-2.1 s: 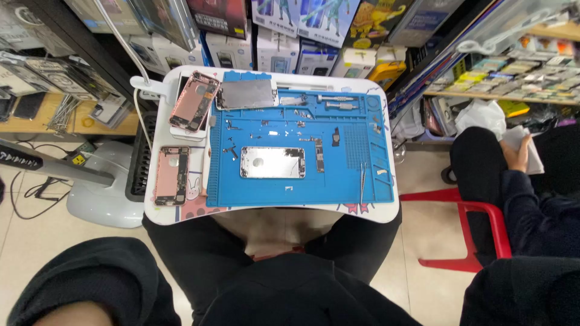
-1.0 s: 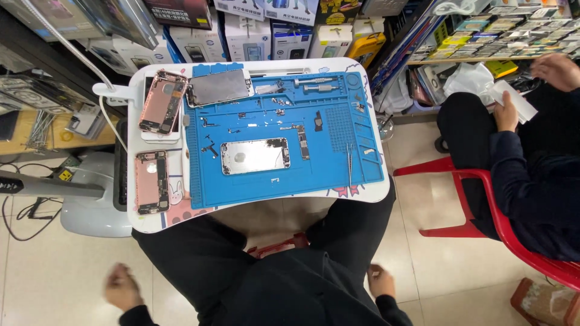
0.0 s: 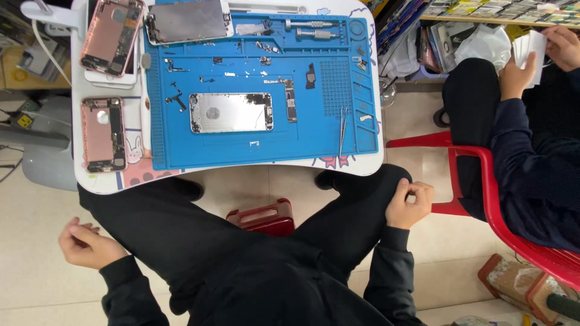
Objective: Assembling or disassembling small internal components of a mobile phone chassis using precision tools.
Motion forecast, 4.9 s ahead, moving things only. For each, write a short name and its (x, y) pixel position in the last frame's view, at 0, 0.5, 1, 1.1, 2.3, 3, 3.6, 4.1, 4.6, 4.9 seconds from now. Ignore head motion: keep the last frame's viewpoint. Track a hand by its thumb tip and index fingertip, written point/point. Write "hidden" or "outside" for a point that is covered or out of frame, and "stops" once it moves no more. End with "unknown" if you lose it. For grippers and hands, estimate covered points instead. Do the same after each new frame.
curved metal tweezers: (342, 134) (342, 134) (342, 134) (342, 134) (344, 111) (331, 123) (333, 120) (335, 117) (315, 110) (328, 104)
left hand: (72, 225)/(81, 220) (259, 122)/(259, 104) (264, 117)/(258, 95) (266, 117)/(261, 100) (262, 110)/(262, 101) (259, 109)/(263, 100) (258, 111)/(263, 101) (262, 111)/(265, 98) (268, 114)/(268, 115) (267, 108)/(268, 109)
right hand: (405, 178)/(402, 191) (394, 166)/(394, 173) (399, 150)/(399, 152) (367, 131)/(370, 133) (325, 98)/(321, 106) (314, 116)/(311, 118) (315, 115)/(312, 117) (309, 111)/(308, 113) (290, 108)/(289, 111) (305, 97)/(303, 104)

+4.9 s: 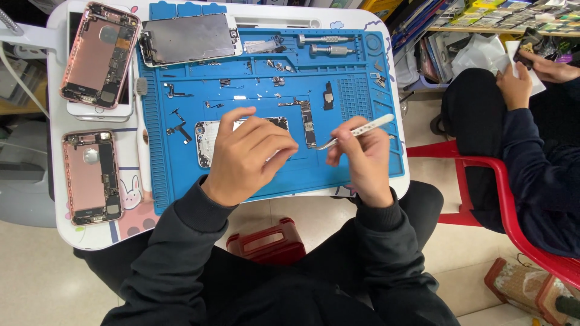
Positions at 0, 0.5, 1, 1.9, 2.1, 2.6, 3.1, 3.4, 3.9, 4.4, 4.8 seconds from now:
curved metal tweezers: (357, 131) (350, 135) (328, 158) (322, 158) (321, 157) (316, 155) (314, 151) (321, 140) (329, 121) (313, 120) (311, 118)
left hand: (294, 145)/(295, 146) (270, 127)/(271, 124) (280, 131)/(281, 128) (276, 130)/(279, 127) (277, 130)/(279, 127) (275, 128)/(277, 123) (275, 126)/(277, 118) (277, 125)/(273, 104) (288, 145)/(283, 127) stops
right hand: (339, 130)/(333, 136) (319, 121)/(327, 125) (304, 141)/(304, 150) (299, 140)/(298, 146) (296, 139)/(296, 144) (295, 136)/(293, 142) (289, 134)/(288, 137) (294, 126)/(293, 129) (311, 117)/(308, 118) (300, 118)/(295, 115) (298, 118)/(293, 115)

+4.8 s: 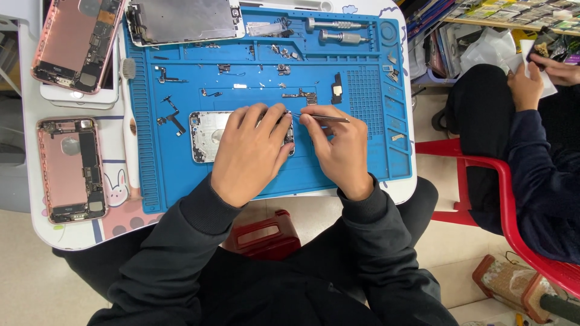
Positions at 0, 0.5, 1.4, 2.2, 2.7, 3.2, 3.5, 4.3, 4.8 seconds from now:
curved metal tweezers: (322, 117) (321, 117) (332, 117) (379, 137) (370, 137) stops
thick silver precision screwdriver: (343, 37) (343, 37) (343, 37) (343, 37) (343, 37) (343, 37) (338, 35) (315, 103) (314, 102)
right hand: (306, 115)/(301, 111) (306, 115)/(301, 112) (313, 112)/(309, 110) (383, 132)/(369, 120) (388, 136)/(371, 121) (351, 35)/(347, 24) (349, 30)/(347, 27) (311, 113)/(325, 83) (308, 117)/(324, 80)

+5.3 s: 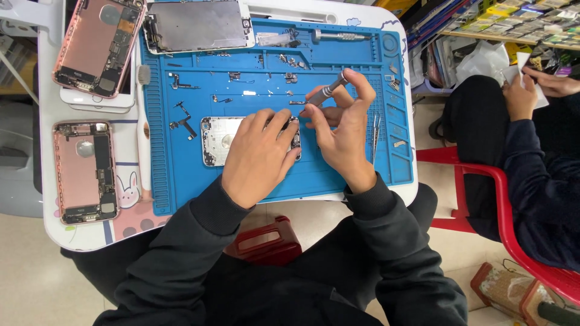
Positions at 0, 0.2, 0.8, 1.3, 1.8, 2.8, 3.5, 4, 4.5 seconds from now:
thick silver precision screwdriver: (323, 94) (320, 96) (317, 96) (317, 96) (312, 101) (303, 103) stops
right hand: (312, 104)/(349, 69) (312, 104)/(347, 69) (310, 105)/(344, 69) (308, 106)/(342, 70) (303, 108)/(332, 76) (303, 96)/(307, 87) (304, 97)/(311, 95) (301, 97)/(307, 92) (303, 96)/(308, 90)

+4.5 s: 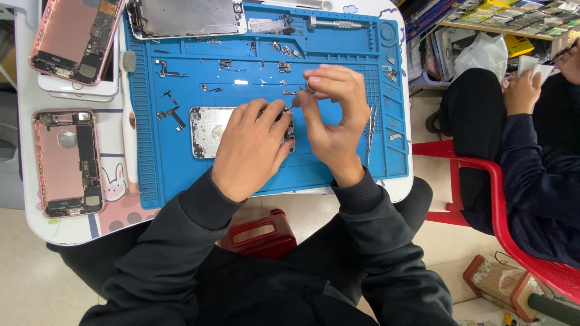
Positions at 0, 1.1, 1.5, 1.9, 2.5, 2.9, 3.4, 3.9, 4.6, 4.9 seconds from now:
right hand: (300, 87)/(306, 81) (298, 88)/(301, 75) (304, 93)/(311, 58) (291, 89)/(293, 65) (303, 83)/(299, 51) (299, 89)/(296, 61) (297, 88)/(296, 64) (299, 87)/(296, 63) (296, 89)/(290, 66) (289, 91)/(293, 70)

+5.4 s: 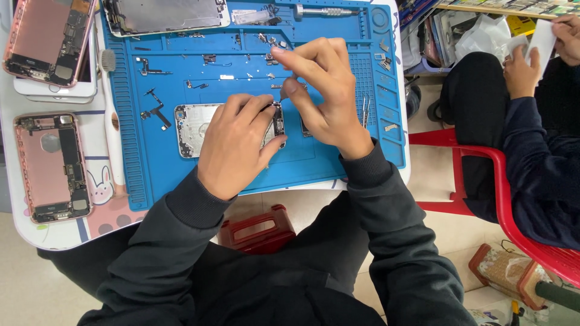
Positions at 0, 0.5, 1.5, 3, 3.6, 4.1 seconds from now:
right hand: (283, 82)/(272, 59) (283, 78)/(272, 58) (280, 94)/(279, 54) (279, 87)/(279, 56) (293, 77)/(292, 49) (293, 77)/(292, 49)

